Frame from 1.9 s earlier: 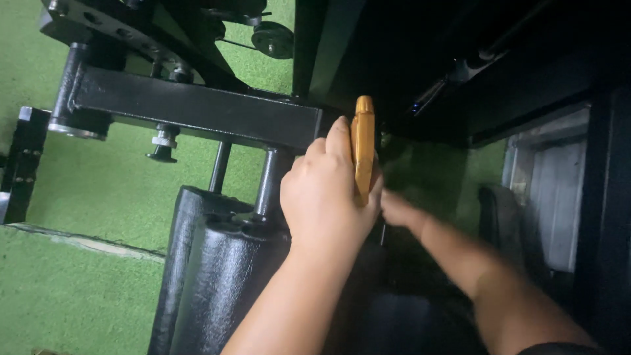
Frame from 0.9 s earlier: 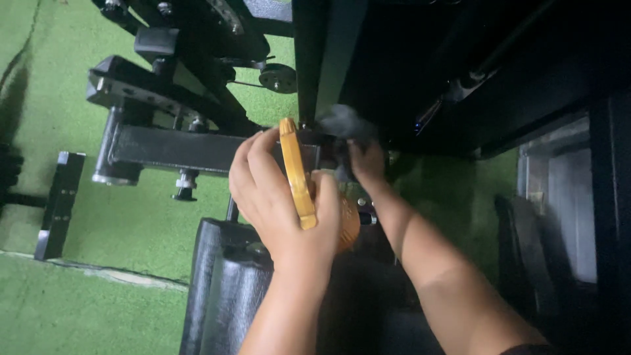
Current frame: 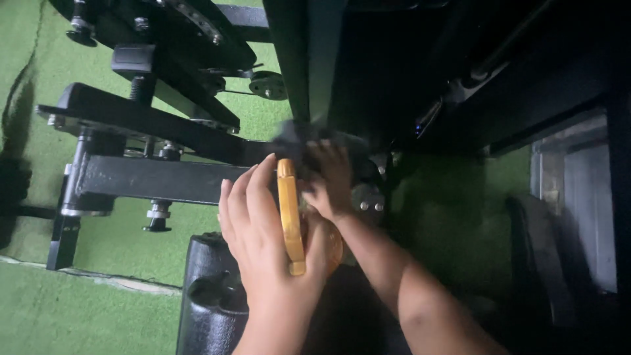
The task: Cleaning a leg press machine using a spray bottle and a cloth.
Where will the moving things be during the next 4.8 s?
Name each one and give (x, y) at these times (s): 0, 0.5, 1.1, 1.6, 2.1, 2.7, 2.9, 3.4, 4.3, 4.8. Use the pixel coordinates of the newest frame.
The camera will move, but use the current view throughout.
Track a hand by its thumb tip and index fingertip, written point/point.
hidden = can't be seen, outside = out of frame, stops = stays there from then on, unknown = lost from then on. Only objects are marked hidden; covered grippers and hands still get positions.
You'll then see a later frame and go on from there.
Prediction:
orange spray bottle: (306, 235) (308, 233) (302, 265) (306, 236) (230, 217) (325, 245) (332, 250) (175, 243) outside (116, 341)
dark gray cloth: (317, 144) (392, 193) (399, 175) (283, 176) (280, 193) (324, 134) (347, 132) (288, 122) (206, 234) (186, 217)
left hand: (312, 215)/(267, 159) (324, 233)/(265, 157) (311, 256)/(267, 181) (311, 228)/(257, 174) (253, 203)/(178, 165) (341, 218)/(253, 153) (348, 224)/(277, 149) (178, 212)/(60, 188) (80, 351)/outside (106, 326)/(61, 324)
right hand: (299, 185)/(294, 164) (406, 184)/(399, 182) (402, 165)/(397, 161) (277, 197)/(266, 183) (284, 218)/(270, 199) (317, 138)/(333, 129) (349, 174)/(335, 141) (295, 135)/(285, 121) (251, 243)/(200, 244) (210, 240)/(169, 230)

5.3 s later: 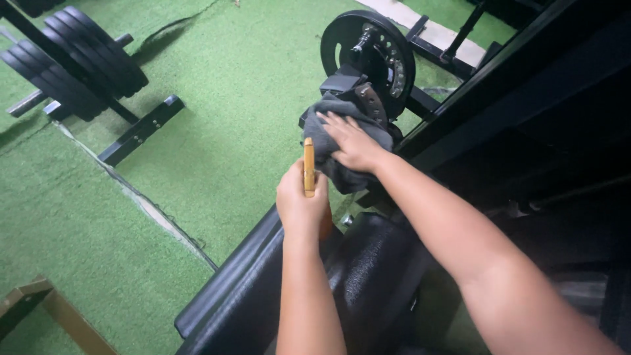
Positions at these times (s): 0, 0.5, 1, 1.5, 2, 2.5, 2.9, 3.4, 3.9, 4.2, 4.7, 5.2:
dark gray cloth: (345, 141) (391, 174) (338, 145) (338, 137) (342, 134) (359, 135) (371, 158) (360, 165) (402, 178) (402, 85) (370, 98) (348, 100)
right hand: (337, 157)/(322, 126) (422, 180)/(416, 150) (312, 150)/(297, 132) (320, 150)/(306, 134) (311, 153)/(306, 140) (389, 138)/(364, 115) (355, 192)/(336, 181) (373, 187)/(343, 163) (430, 182)/(425, 151) (427, 110)/(426, 64) (330, 111)/(331, 107) (319, 121)/(312, 116)

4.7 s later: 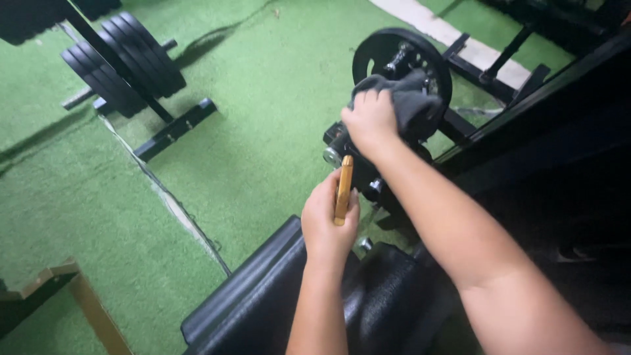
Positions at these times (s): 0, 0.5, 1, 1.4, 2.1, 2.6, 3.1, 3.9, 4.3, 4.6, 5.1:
orange spray bottle: (342, 202) (345, 201) (343, 200) (349, 199) (346, 197) (353, 202) (359, 193) outside outside outside outside
dark gray cloth: (402, 105) (376, 105) (396, 111) (387, 109) (423, 127) (429, 131) (465, 221) outside outside outside outside
left hand: (355, 192)/(342, 168) (355, 191)/(341, 170) (357, 191)/(340, 172) (360, 191)/(347, 169) (358, 187)/(345, 166) (366, 195)/(356, 172) (375, 187)/(363, 162) outside/(583, 342) outside outside outside
right hand: (359, 117)/(359, 112) (344, 125)/(337, 120) (384, 126)/(375, 122) (397, 124)/(399, 95) (439, 126)/(434, 127) (440, 142)/(434, 136) (510, 250)/(501, 219) outside outside outside outside

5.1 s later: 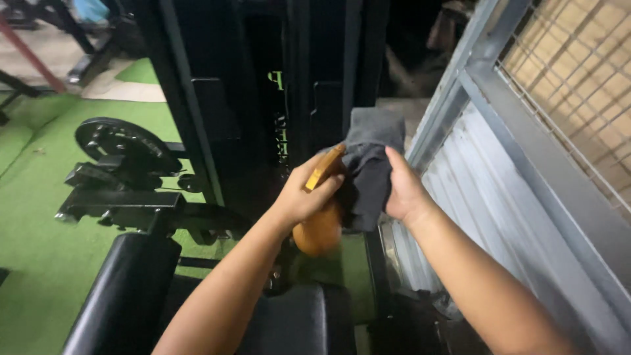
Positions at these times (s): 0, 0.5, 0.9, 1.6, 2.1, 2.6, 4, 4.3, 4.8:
orange spray bottle: (319, 205) (266, 162) (235, 145) (155, 119) (153, 113) (141, 122) (175, 115) (197, 92) (202, 102)
dark gray cloth: (369, 168) (312, 129) (291, 113) (212, 73) (172, 52) outside outside outside (328, 3)
left hand: (341, 180)/(342, 158) (288, 137)/(288, 128) (250, 121)/(248, 103) (156, 94)/(149, 73) (149, 89)/(141, 74) (139, 97)/(131, 84) (182, 98)/(169, 73) (205, 77)/(197, 51) (213, 86)/(207, 59)
right hand: (386, 148)/(356, 155) (331, 107)/(310, 113) (300, 86)/(283, 90) (228, 105)/(206, 97) (194, 84)/(166, 75) (139, 35)/(113, 12) (259, 10)/outside (234, 32)/outside (333, 34)/(317, 3)

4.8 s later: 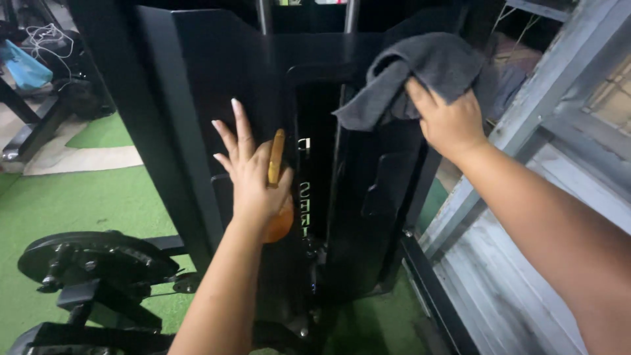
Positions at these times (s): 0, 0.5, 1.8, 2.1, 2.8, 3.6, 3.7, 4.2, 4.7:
orange spray bottle: (277, 191) (276, 191) (278, 186) (280, 183) (296, 192) (289, 237) (280, 247) (302, 287) (272, 319)
dark gray cloth: (414, 77) (371, 119) (464, 102) (447, 151) (422, 221) (431, 213) (431, 205) (392, 161) (375, 175)
left hand: (288, 173)/(280, 145) (285, 169)/(281, 142) (285, 162)/(281, 141) (287, 162)/(283, 143) (309, 171)/(300, 150) (295, 218)/(291, 190) (287, 227)/(282, 197) (308, 273)/(300, 242) (285, 310)/(272, 283)
right hand: (417, 106)/(403, 79) (374, 154)/(360, 126) (457, 106)/(485, 89) unknown

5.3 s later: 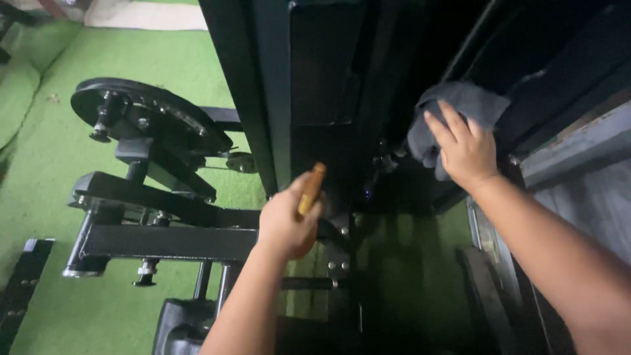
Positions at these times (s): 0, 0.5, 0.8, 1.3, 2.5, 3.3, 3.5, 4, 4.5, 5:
orange spray bottle: (308, 209) (292, 228) (298, 219) (302, 202) (327, 213) (332, 205) (328, 211) (334, 205) (333, 211) (331, 218)
dark gray cloth: (454, 120) (303, 87) (319, 174) (267, 123) (342, 162) (387, 145) (373, 159) (357, 184) (363, 176) (392, 161)
left hand: (324, 194)/(312, 166) (306, 199)/(291, 186) (312, 194)/(298, 184) (311, 187)/(295, 180) (341, 212)/(328, 206) (349, 198)/(338, 193) (345, 201)/(334, 193) (348, 202)/(338, 195) (347, 210)/(335, 202) (351, 214)/(333, 204)
right hand: (446, 142)/(427, 112) (306, 105)/(274, 87) (306, 184)/(305, 175) (281, 139)/(263, 112) (340, 172)/(364, 145) (388, 147)/(395, 133) (356, 161)/(355, 169) (348, 170)/(347, 175) (346, 176)/(346, 179) (396, 166)/(406, 151)

